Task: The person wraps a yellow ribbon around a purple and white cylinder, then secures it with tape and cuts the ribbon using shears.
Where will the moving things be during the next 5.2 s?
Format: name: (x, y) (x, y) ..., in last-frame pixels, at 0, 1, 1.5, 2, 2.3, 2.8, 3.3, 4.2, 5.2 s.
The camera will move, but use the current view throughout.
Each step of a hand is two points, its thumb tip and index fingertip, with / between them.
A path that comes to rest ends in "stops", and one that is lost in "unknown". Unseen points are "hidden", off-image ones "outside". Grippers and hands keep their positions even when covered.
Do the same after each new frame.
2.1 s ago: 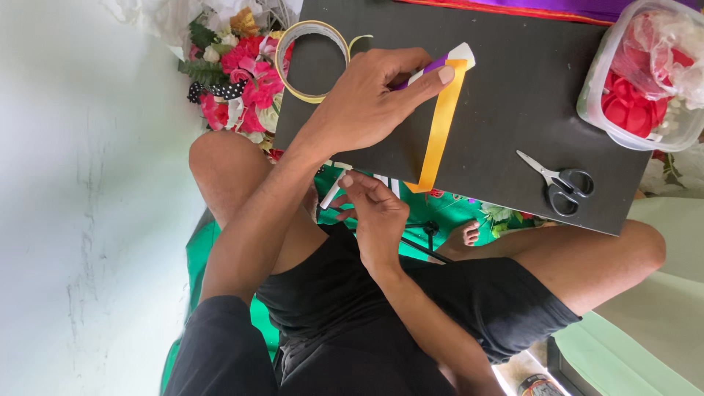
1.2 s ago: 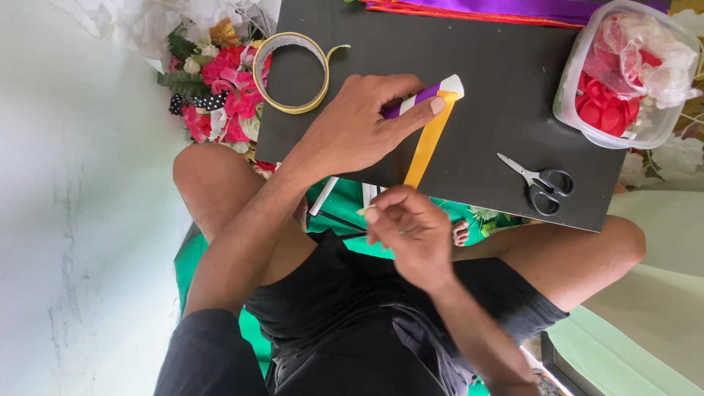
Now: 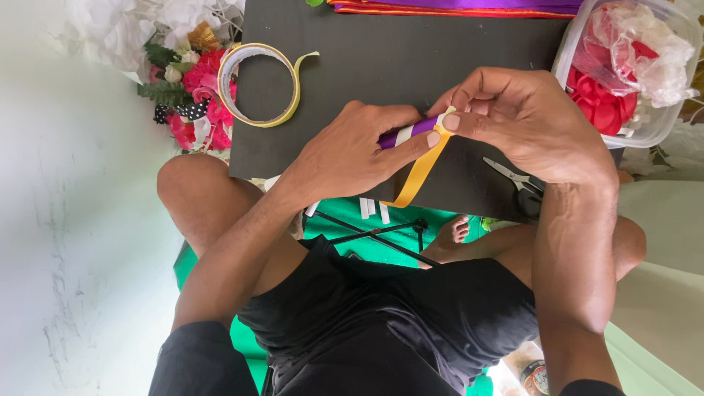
purple and white striped cylinder: (393, 139) (393, 138) (394, 138) (407, 134) (412, 139) (402, 141) (402, 142) (399, 144) (384, 142)
yellow satin ribbon: (419, 171) (421, 169) (422, 169) (416, 175) (419, 177) (420, 174) (430, 170) (423, 173) (447, 148)
left hand: (437, 132)/(397, 158) (438, 130)/(396, 156) (436, 132)/(403, 154) (433, 139)/(401, 138) (438, 144)/(408, 140) (438, 135)/(403, 145) (445, 136)/(409, 151) (438, 136)/(403, 152) (418, 70)/(422, 126)
right hand: (440, 121)/(455, 121) (439, 125)/(456, 119) (440, 121)/(458, 76) (456, 116)/(440, 107) (456, 103)/(438, 102) (446, 118)/(434, 109) (449, 125)/(441, 113) (451, 130)/(438, 110) (432, 108)/(430, 137)

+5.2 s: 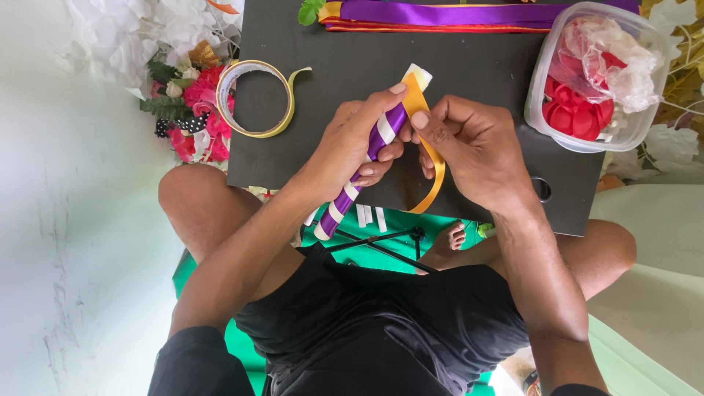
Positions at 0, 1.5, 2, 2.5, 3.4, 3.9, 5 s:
purple and white striped cylinder: (373, 148) (394, 143) (381, 134) (382, 141) (381, 144) (400, 135) (401, 129)
yellow satin ribbon: (433, 154) (443, 178) (438, 146) (437, 148) (435, 153) (452, 142) (447, 145)
left hand: (402, 82)/(408, 133) (415, 94)/(409, 152) (395, 74)/(387, 138) (397, 77)/(389, 143) (398, 83)/(384, 147) (412, 83)/(419, 147) (406, 83)/(412, 140)
right hand: (418, 117)/(417, 144) (422, 107)/(417, 113) (418, 110)/(427, 133) (415, 110)/(428, 134) (411, 118)/(405, 107) (435, 101)/(425, 110) (428, 103)/(424, 120)

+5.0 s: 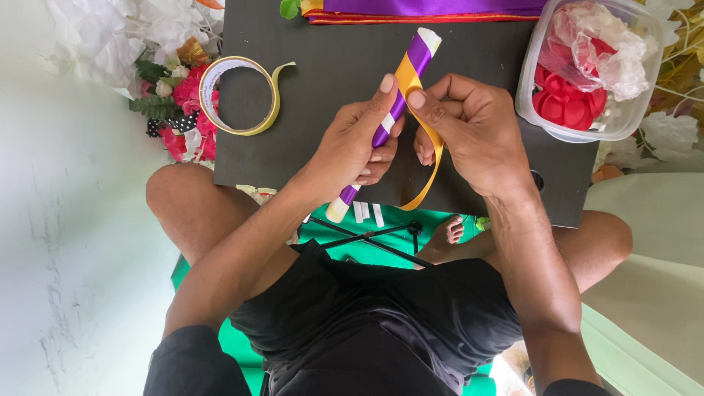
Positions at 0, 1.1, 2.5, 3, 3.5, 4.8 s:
left hand: (388, 76)/(399, 135) (395, 80)/(380, 145) (385, 72)/(376, 138) (386, 74)/(379, 142) (384, 74)/(391, 149) (383, 73)/(377, 138)
right hand: (414, 96)/(411, 114) (404, 99)/(399, 113) (404, 100)/(416, 124) (403, 105)/(416, 128) (407, 104)/(396, 118) (404, 105)/(415, 125)

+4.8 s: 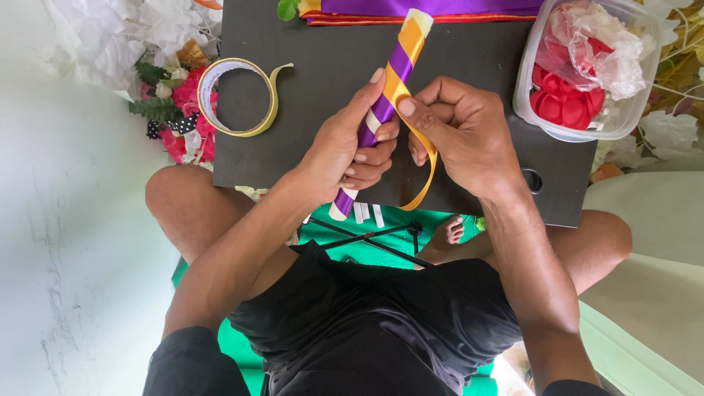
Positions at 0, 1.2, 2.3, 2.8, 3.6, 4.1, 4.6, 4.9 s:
purple and white striped cylinder: (377, 114) (395, 109) (384, 104) (387, 108) (399, 100) stops
left hand: (381, 73)/(375, 138) (393, 77)/(386, 144) (381, 69)/(372, 136) (383, 74)/(372, 141) (393, 81)/(396, 146) (383, 70)/(374, 141) stops
right hand: (402, 105)/(413, 125) (406, 97)/(401, 111) (400, 103)/(409, 124) (400, 110)/(410, 120) (408, 101)/(403, 113) (403, 103)/(413, 126) stops

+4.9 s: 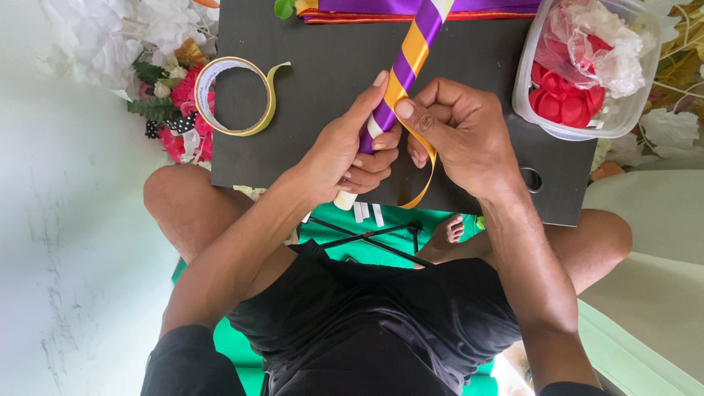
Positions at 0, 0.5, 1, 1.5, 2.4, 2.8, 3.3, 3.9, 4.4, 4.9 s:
purple and white striped cylinder: (393, 97) (398, 102) (396, 90) (394, 92) (402, 94) (403, 87) (396, 87) (396, 90) (409, 80) (399, 76)
yellow satin ribbon: (426, 144) (431, 142) (425, 140) (426, 142) (404, 96) (424, 141) (424, 145) (420, 141) (404, 90) (401, 94)
left hand: (382, 74)/(373, 145) (377, 75)/(396, 154) (382, 76)/(390, 144) (385, 72)/(372, 144) (381, 73)/(392, 150) (387, 86)/(394, 148) (384, 74)/(373, 142) (385, 73)/(375, 141) (392, 84)/(397, 149) (381, 74)/(388, 139)
right hand: (400, 106)/(410, 127) (404, 106)/(398, 111) (401, 101)/(397, 106) (401, 102)/(410, 123) (403, 103)/(400, 119) (401, 104)/(398, 118) (399, 106)/(407, 129) (397, 107)/(387, 106) (403, 99)/(399, 113) (402, 103)/(399, 119)

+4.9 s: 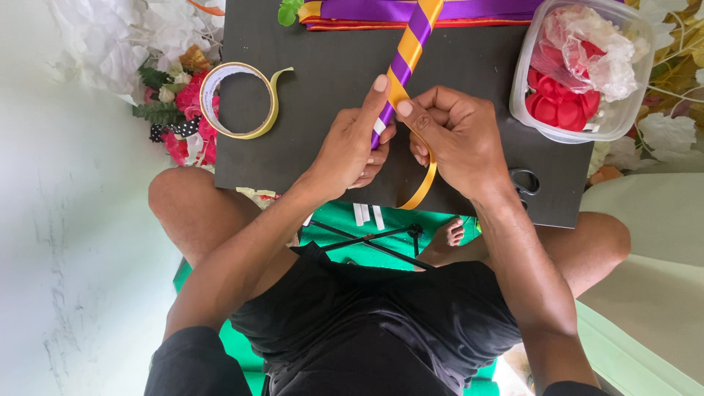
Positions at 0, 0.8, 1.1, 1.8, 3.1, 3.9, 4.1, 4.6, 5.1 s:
left hand: (381, 78)/(388, 141) (377, 75)/(381, 142) (376, 76)/(378, 145) (379, 82)/(387, 140) (371, 76)/(380, 144) (376, 71)/(368, 136) (376, 71)/(369, 137) (379, 72)/(371, 138) (381, 79)/(371, 146)
right hand: (401, 106)/(398, 121) (400, 106)/(399, 121) (398, 109)/(391, 123) (395, 109)/(393, 118) (390, 112)/(383, 118) (394, 111)/(401, 130) (394, 111)/(401, 130) (393, 111)/(400, 128) (394, 117)/(384, 121)

